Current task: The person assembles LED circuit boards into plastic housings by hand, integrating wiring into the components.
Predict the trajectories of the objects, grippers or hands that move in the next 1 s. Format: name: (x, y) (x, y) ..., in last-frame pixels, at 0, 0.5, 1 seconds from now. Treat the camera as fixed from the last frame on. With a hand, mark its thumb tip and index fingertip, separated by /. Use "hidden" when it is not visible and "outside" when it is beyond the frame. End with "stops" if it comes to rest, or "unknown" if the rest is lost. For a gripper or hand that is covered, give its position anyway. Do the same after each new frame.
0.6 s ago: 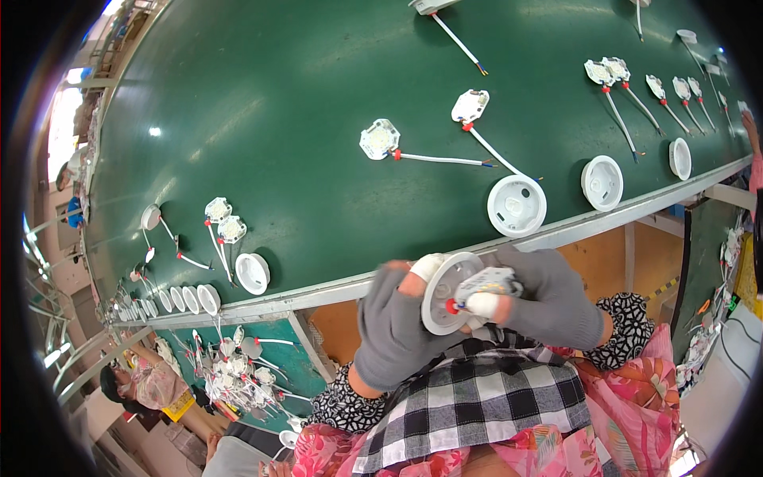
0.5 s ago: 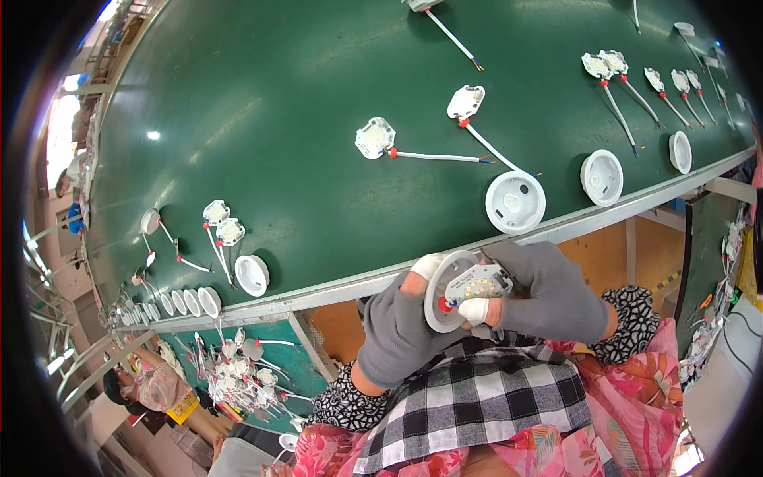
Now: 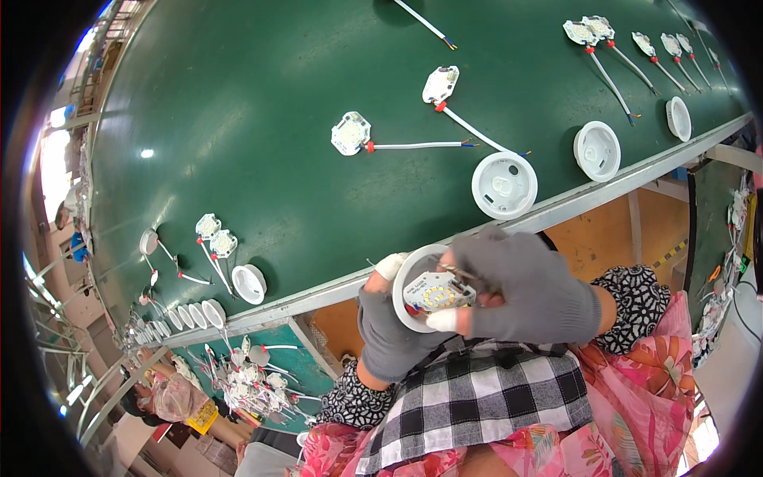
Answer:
round white plastic housing: (429, 287) (467, 255) (411, 292)
LED circuit board with wire: (438, 292) (472, 250) (419, 292)
left hand: (467, 311)/(405, 263) (473, 278)/(413, 237) (387, 325)/(376, 279)
right hand: (449, 323)/(435, 265) (462, 306)/(452, 196) (428, 343)/(406, 246)

